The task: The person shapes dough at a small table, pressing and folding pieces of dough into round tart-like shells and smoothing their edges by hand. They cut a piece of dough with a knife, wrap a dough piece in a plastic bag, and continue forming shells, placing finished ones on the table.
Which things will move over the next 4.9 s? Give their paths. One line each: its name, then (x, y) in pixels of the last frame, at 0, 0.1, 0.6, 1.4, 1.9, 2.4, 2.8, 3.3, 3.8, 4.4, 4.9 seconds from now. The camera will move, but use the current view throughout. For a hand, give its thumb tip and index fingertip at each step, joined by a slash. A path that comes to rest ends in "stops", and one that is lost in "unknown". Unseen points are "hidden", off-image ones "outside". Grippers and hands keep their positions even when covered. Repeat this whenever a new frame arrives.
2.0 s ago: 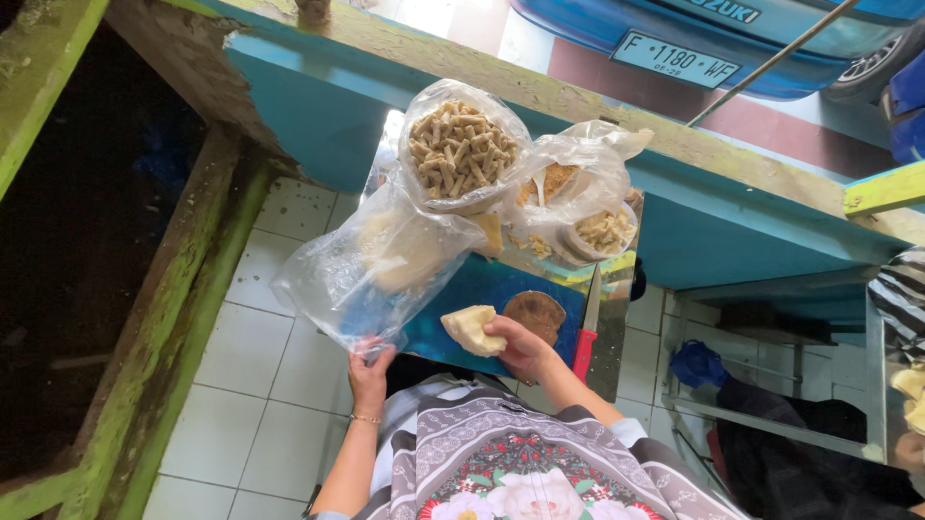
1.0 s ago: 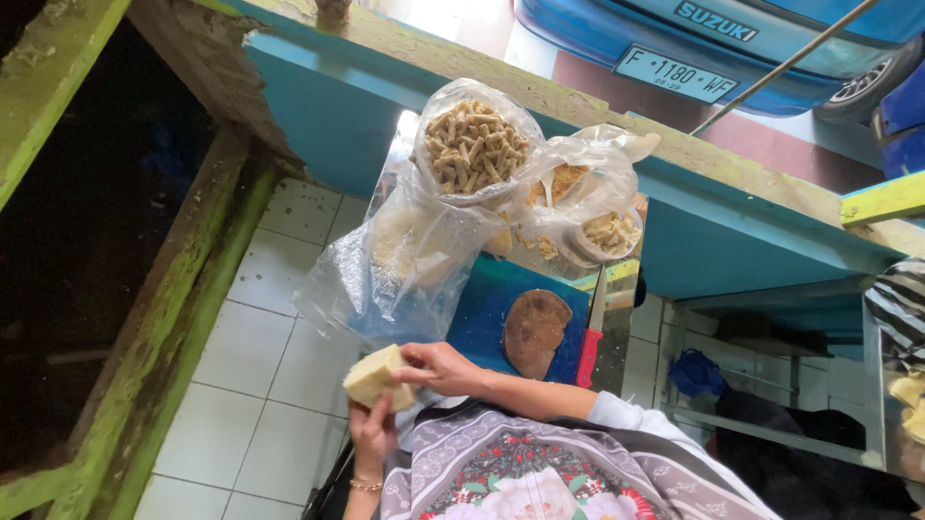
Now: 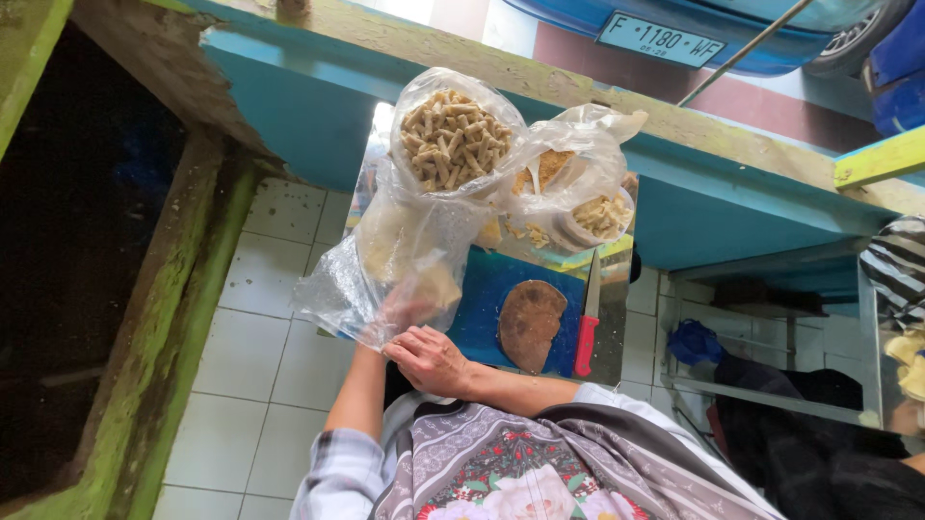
pale dough wedge: (435, 286) (440, 285) (464, 261) (463, 236) stops
pale dough wedge: (488, 231) (488, 231) (489, 228) (490, 225) (504, 225) (534, 250) (418, 362) (333, 403) (445, 307) (464, 284) (465, 269)
large clear plastic bag: (393, 269) (396, 267) (415, 270) (401, 276) (404, 275) (400, 282) (398, 277) (401, 277) (409, 271) (403, 278) (405, 278)
left hand: (432, 302)/(435, 272) (444, 294)/(444, 259) (466, 267)/(453, 226) (469, 272)/(467, 256) (472, 268)/(454, 240) (448, 296)/(450, 267) (386, 401)/(381, 380) (346, 401)/(327, 384) (441, 320)/(443, 284) (480, 282)/(449, 251) (451, 299)/(433, 287)
right hand: (400, 364)/(386, 351) (402, 367)/(389, 355) (423, 345)/(419, 333) (470, 224)/(463, 208) (489, 225)/(512, 202) (532, 250)/(548, 232) (426, 378)/(420, 331) (400, 375)/(383, 346) (426, 354)/(407, 341) (426, 361)/(410, 348) (433, 357)/(418, 344)

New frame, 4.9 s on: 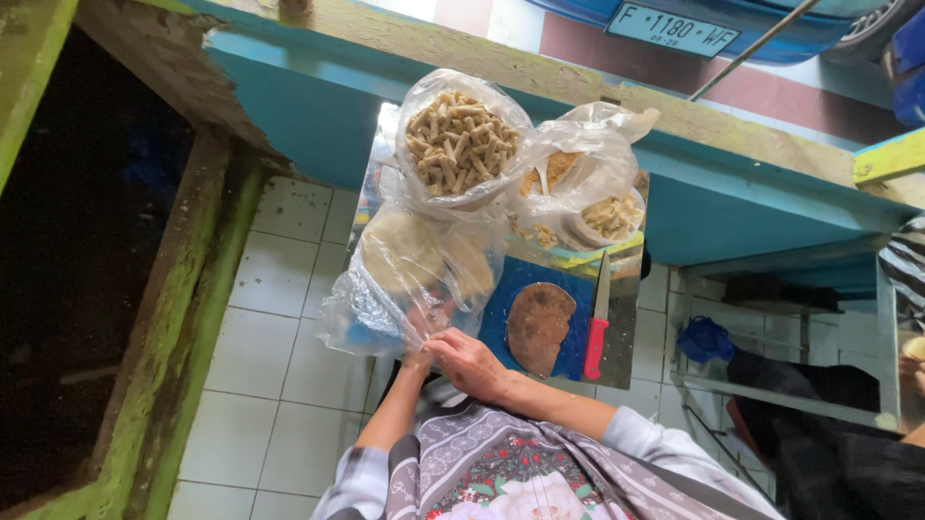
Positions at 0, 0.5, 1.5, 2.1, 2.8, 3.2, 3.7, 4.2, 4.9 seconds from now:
left hand: (459, 300)/(440, 288) (398, 248)/(347, 240) (411, 272)/(415, 241) (402, 268)/(409, 238) (393, 268)/(393, 244) (400, 264)/(399, 241) (409, 305)/(402, 285) (417, 300)/(409, 275) (427, 288)/(422, 256)
right hand: (441, 360)/(426, 348) (422, 325)/(424, 306) (493, 293)/(493, 287) (425, 395)/(397, 377) (394, 306)/(403, 262) (411, 253)/(407, 248) (430, 247)/(403, 245) (428, 236)/(396, 227) (404, 242)/(391, 226)

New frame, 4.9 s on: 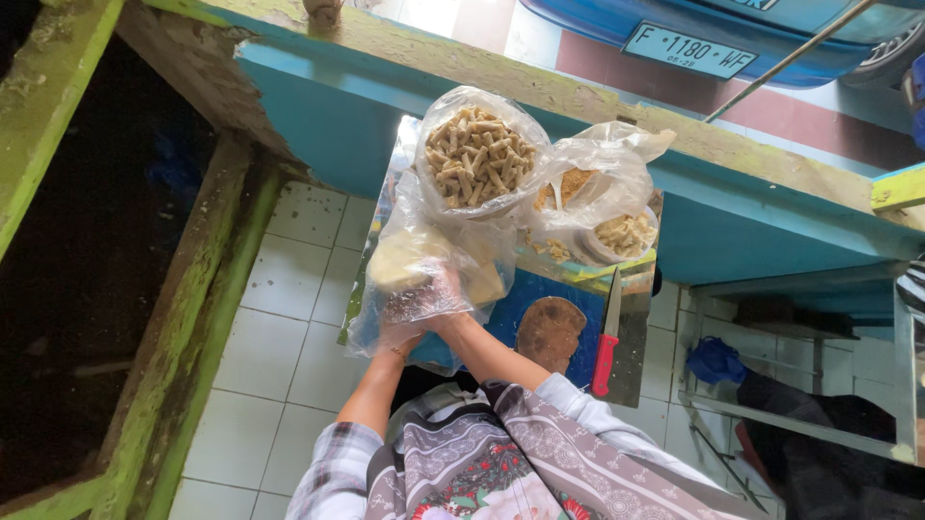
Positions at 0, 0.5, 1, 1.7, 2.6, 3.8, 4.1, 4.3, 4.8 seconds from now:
large clear plastic bag: (429, 280) (431, 282) (433, 282) (425, 287) (416, 302) (417, 286) stops
round stack of dough sheets: (410, 261) (408, 262) (419, 263) (428, 415) (555, 323) stops
left hand: (438, 298)/(435, 266) (440, 281)/(433, 251) (434, 283)/(424, 254) (434, 268)/(424, 239) (390, 384)/(392, 372) unknown
right hand: (419, 252)/(407, 236) (426, 254)/(409, 240) (445, 250)/(427, 241) (454, 399)/(437, 381) (569, 324)/(571, 300) (520, 382)/(522, 371) (519, 400)/(521, 390) (518, 417)/(520, 409) (505, 445)/(508, 440)

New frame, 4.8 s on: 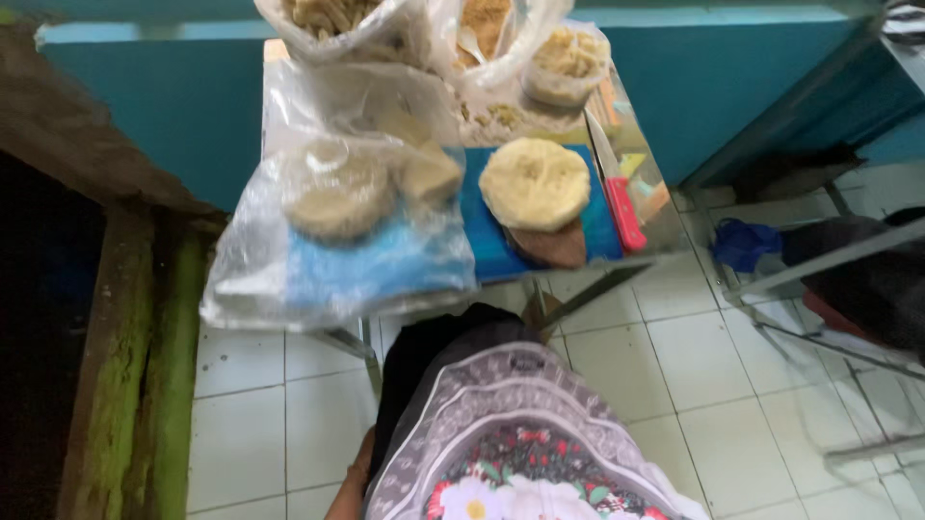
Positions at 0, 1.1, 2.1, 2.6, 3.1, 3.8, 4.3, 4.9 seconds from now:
large clear plastic bag: (344, 217) (344, 217) (344, 217) (344, 217) (344, 217) (306, 208) (325, 212) (325, 212)
round stack of dough sheets: (535, 183) (535, 183) (536, 190) (520, 179) (523, 233) (511, 229) stops
flat brown oval slab: (549, 243) (549, 243) (549, 243) (557, 200) (583, 170) stops
red-handled knife: (614, 181) (614, 181) (616, 177) (634, 162) stops
left hand: (395, 403)/(412, 402) (408, 381)/(415, 375) (526, 209)/(482, 171) (521, 188)/(496, 162) (494, 225)/(477, 186) (403, 246)/(380, 203) (498, 286)/(499, 266) (481, 259)/(479, 231)
right hand: (558, 418)/(558, 413) (546, 377)/(549, 378) (622, 219)/(628, 190) (534, 273)/(567, 205) (580, 234)/(581, 210) (498, 285)/(506, 242) (537, 278)/(536, 268) (532, 212)/(533, 199)

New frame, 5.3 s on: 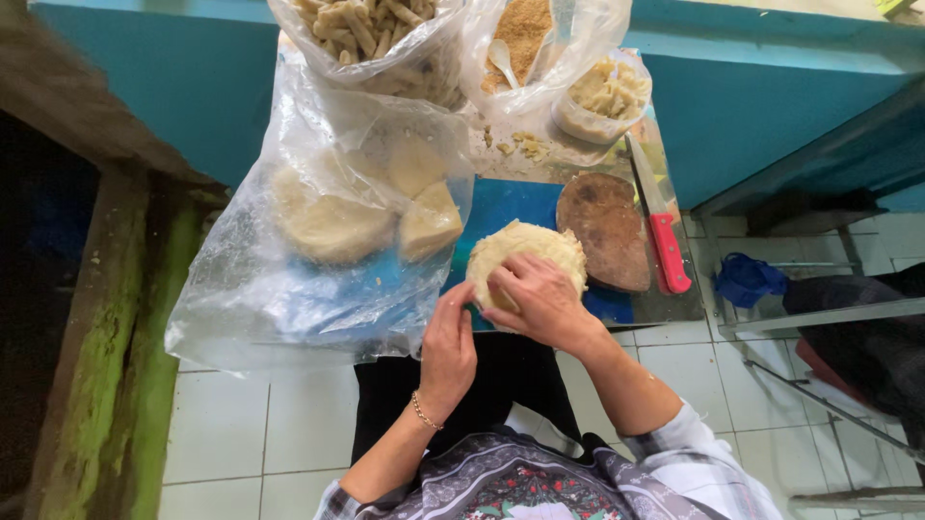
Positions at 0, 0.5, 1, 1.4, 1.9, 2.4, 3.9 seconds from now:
thin round dough sheet: hidden hidden hidden hidden (516, 271) (508, 273) (596, 179)
left hand: (464, 312)/(469, 285) (545, 329)/(546, 300) (531, 293)/(525, 291) (526, 277)/(521, 273) (505, 293)/(498, 269) (502, 304)/(471, 245) (523, 318)/(511, 277)
right hand: (485, 313)/(498, 291) (568, 305)/(563, 283) (554, 287)/(556, 279) (542, 295)/(545, 263) (516, 292)/(515, 272) (516, 283)/(511, 259) (605, 162)/(594, 156)

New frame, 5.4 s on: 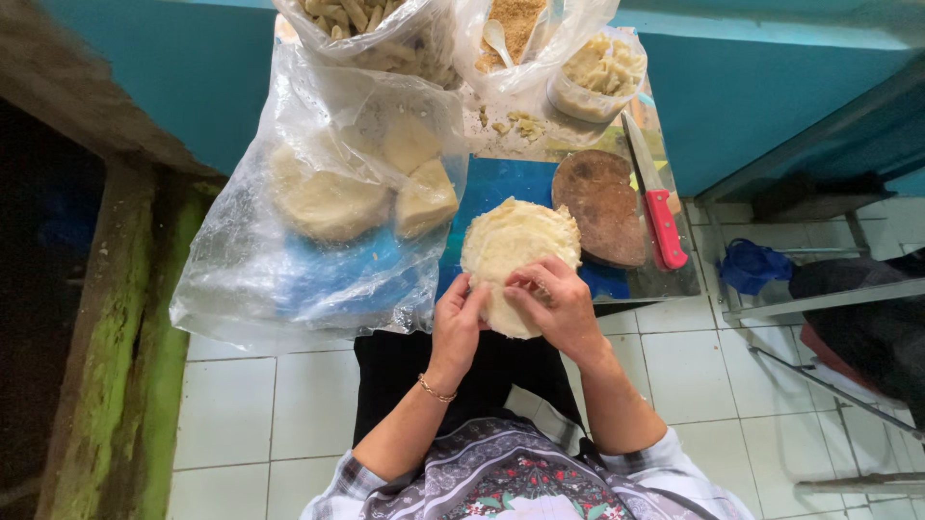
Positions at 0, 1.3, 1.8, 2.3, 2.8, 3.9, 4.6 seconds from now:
thin round dough sheet: (513, 286) (566, 218) (531, 249) (533, 258) (532, 258) (550, 262) (551, 266)
left hand: (484, 286)/(494, 275) (544, 261)/(538, 231) (504, 282)/(505, 272) (513, 283)/(509, 275) (520, 298)/(512, 288) (527, 268)/(524, 260) (504, 243)/(503, 249)
right hand: (509, 291)/(513, 281) (567, 252)/(574, 241) (522, 289)/(526, 277) (546, 291)/(542, 285) (546, 289)/(538, 285) (559, 244)/(567, 231) (607, 253)/(605, 246)

